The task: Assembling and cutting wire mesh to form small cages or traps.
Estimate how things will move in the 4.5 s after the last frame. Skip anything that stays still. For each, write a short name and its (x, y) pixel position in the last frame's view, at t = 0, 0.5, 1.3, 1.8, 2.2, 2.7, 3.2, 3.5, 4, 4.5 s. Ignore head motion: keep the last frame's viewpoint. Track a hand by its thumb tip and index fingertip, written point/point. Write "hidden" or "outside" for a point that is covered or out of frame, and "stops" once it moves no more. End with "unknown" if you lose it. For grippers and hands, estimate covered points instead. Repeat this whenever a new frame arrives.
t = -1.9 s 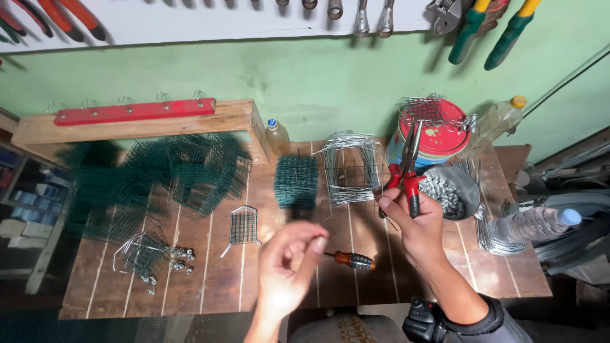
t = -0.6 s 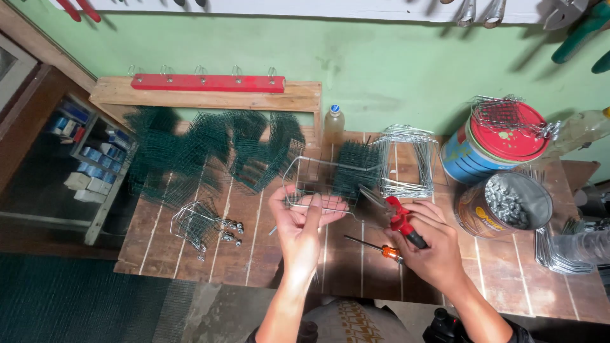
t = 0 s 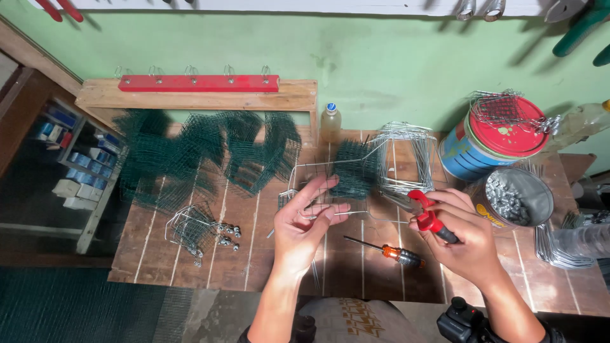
red-handled long-nose pliers: (420, 210) (426, 211) (399, 207) (375, 203) (372, 210) (378, 212) (385, 220) (384, 226) (391, 224) (391, 232)
bent silver wire frame: (330, 188) (330, 175) (295, 157) (291, 160) (299, 171) (292, 164) (325, 179) (322, 189) (326, 192) (328, 190)
square piece of dark wire mesh: (329, 185) (337, 174) (311, 151) (310, 155) (308, 166) (309, 161) (334, 178) (331, 188) (335, 192) (336, 189)
left hand: (330, 213)/(322, 176) (345, 195)/(343, 174) (325, 175)/(296, 147) (326, 179)/(296, 152) (326, 182)/(306, 162) (326, 191)/(290, 156) (338, 219)/(322, 167) (333, 227)/(321, 175) (338, 233)/(324, 180) (339, 231)/(327, 177)
right hand: (413, 225)/(418, 219) (426, 219)/(438, 218) (407, 232)/(409, 227) (386, 220)/(380, 225) (385, 222)/(385, 237) (380, 234)/(383, 223) (373, 230)/(392, 227) (376, 230)/(384, 226) (386, 232)/(396, 229) (384, 241)/(395, 232)

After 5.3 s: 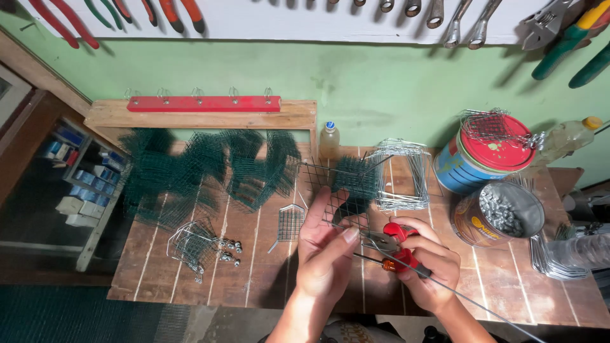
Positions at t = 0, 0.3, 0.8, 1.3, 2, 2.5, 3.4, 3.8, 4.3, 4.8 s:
red-handled long-nose pliers: (396, 248) (399, 250) (398, 246) (395, 245) (393, 244) (393, 245) (388, 248) stops
bent silver wire frame: (335, 197) (337, 195) (325, 199) (315, 203) (315, 205) (311, 198) (307, 197) (309, 190) stops
square piece of dark wire mesh: (339, 196) (342, 195) (333, 198) (329, 201) (327, 202) (322, 196) (320, 194) (323, 187) stops
left hand: (350, 237)/(329, 189) (356, 234)/(333, 187) (351, 229)/(324, 193) (352, 227)/(320, 200) (350, 225)/(324, 197) (347, 221)/(321, 193) (344, 219)/(313, 191) (341, 215)/(308, 186) stops
right hand: (393, 272)/(407, 262) (396, 272)/(408, 262) (393, 260)/(404, 255) (389, 260)/(394, 257) (389, 261)/(396, 256) (388, 260)/(397, 257) (390, 266)/(390, 268) (396, 261)/(378, 273) (400, 258)/(387, 276) (400, 257)/(387, 274)

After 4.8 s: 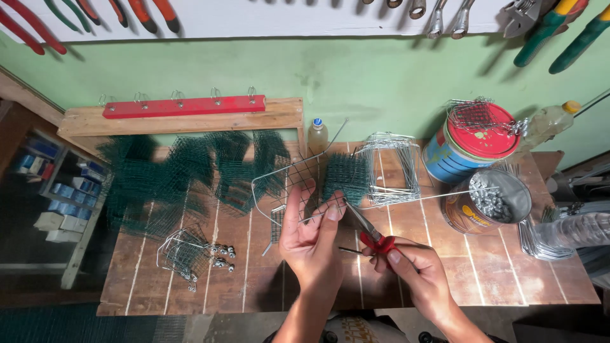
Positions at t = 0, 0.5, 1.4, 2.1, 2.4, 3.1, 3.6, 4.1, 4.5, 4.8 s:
red-handled long-nose pliers: (377, 242) (376, 240) (363, 232) (363, 228) (366, 232) (364, 238) (362, 244) (361, 247) stops
bent silver wire frame: (297, 190) (293, 193) (270, 195) (274, 195) (275, 197) (269, 206) (270, 209) (283, 222) (283, 223) (287, 231)
square piece of dark wire mesh: (310, 186) (308, 189) (286, 188) (287, 191) (288, 192) (280, 202) (282, 205) (291, 218) (292, 220) (294, 225)
left hand: (333, 213)/(298, 186) (329, 211)/(299, 186) (308, 212)/(271, 190) (309, 216)/(276, 192) (311, 217)/(278, 194) (309, 223)/(273, 201) (310, 224)/(276, 200) (313, 230)/(291, 213) (313, 229)/(291, 217) (314, 230)/(298, 223)
right hand: (393, 252)/(381, 269) (389, 247)/(379, 262) (388, 241)/(367, 257) (365, 246)/(371, 242) (367, 248)/(375, 246) (367, 255)/(375, 256) (367, 261)/(365, 259) (373, 262)/(368, 273) (378, 261)/(371, 274) (378, 260)/(369, 273)

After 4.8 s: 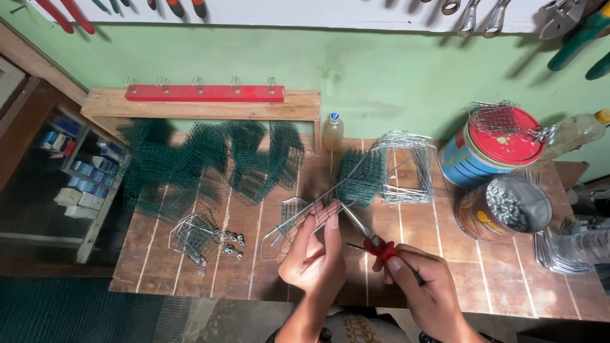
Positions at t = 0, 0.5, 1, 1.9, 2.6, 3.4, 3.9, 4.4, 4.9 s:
red-handled long-nose pliers: (378, 247) (390, 241) (391, 239) (411, 234) (404, 236) (385, 244) (379, 247) (380, 238) (377, 248)
bent silver wire frame: (304, 222) (301, 190) (300, 196) (322, 199) (308, 196) (308, 191) stops
square piece of dark wire mesh: (311, 217) (313, 188) (313, 193) (332, 193) (318, 184) (314, 181) stops
left hand: (331, 224)/(316, 215) (331, 217)/(301, 186) (336, 220)/(308, 192) (319, 246)/(316, 198) (317, 239)/(308, 197) (331, 235)/(313, 192) (331, 231)/(312, 195) (325, 228)/(307, 194) (329, 231)/(310, 198)
right hand: (393, 259)/(382, 271) (397, 260)/(399, 258) (390, 257)/(401, 256) (413, 249)/(418, 250) (407, 256)/(413, 251) (388, 263)/(401, 254) (384, 267)/(390, 259) (381, 257)/(398, 252) (381, 267)/(388, 260)

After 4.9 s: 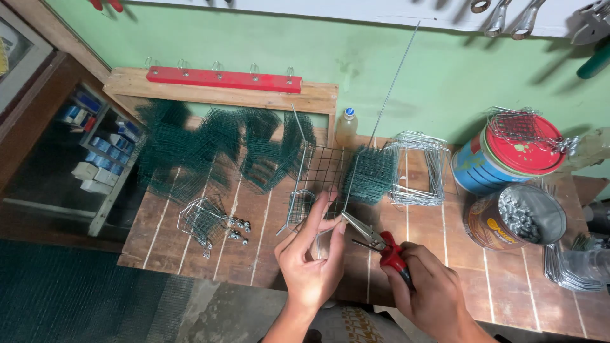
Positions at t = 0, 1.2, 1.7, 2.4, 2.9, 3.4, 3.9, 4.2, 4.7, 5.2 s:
red-handled long-nose pliers: (386, 249) (385, 258) (388, 256) (384, 259) (390, 253) (396, 256) (393, 267) (397, 267) (394, 258) (393, 253)
bent silver wire frame: (320, 182) (322, 194) (320, 193) (325, 199) (344, 214) (380, 244) (368, 224) (371, 229) (368, 224) (357, 217)
square piece of dark wire mesh: (324, 177) (327, 185) (327, 184) (332, 191) (356, 208) (390, 242) (378, 222) (381, 226) (376, 219) (367, 211)
left hand: (340, 227)/(324, 192) (340, 238)/(324, 202) (343, 238)/(321, 201) (332, 236)/(326, 202) (336, 256)/(333, 204) (352, 283)/(373, 230) (349, 265)/(354, 216) (355, 277)/(357, 220) (355, 268)/(353, 213) (352, 261)/(348, 210)
right hand: (389, 268)/(397, 261) (391, 278)/(390, 269) (390, 276)/(392, 267) (390, 278)/(391, 269) (390, 263)/(405, 262) (389, 265)/(406, 254) (388, 278)/(398, 273) (388, 274)/(401, 264) (384, 270)/(402, 256) (391, 262)/(410, 264)

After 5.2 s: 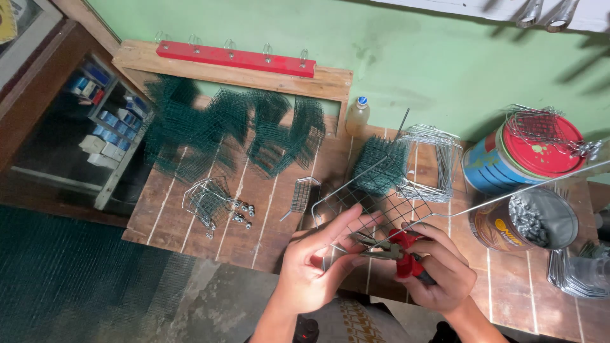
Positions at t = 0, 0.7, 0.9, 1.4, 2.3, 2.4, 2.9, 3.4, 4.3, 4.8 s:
bent silver wire frame: (366, 213) (365, 212) (361, 209) (356, 197) (345, 191) (344, 187) (341, 186) (350, 196) (365, 199) (339, 189)
square piece of dark wire mesh: (377, 209) (377, 207) (371, 202) (365, 190) (353, 182) (352, 177) (348, 176) (359, 186) (375, 190) (346, 175)
left hand: (357, 258)/(358, 206) (351, 253)/(359, 203) (352, 254)/(355, 198) (356, 251)/(342, 192) (355, 238)/(340, 189) (356, 241)/(338, 184) (354, 238)/(334, 185) (350, 230)/(347, 201) (353, 233)/(362, 214) (353, 237)/(335, 186)
right hand: (397, 261)/(417, 265) (398, 269)/(421, 266) (397, 286)/(419, 273) (402, 287)/(412, 277) (403, 278)/(407, 276) (403, 279)/(404, 266) (407, 277)/(409, 269) (407, 275)/(407, 283) (408, 275)/(405, 283) (411, 270)/(402, 273)

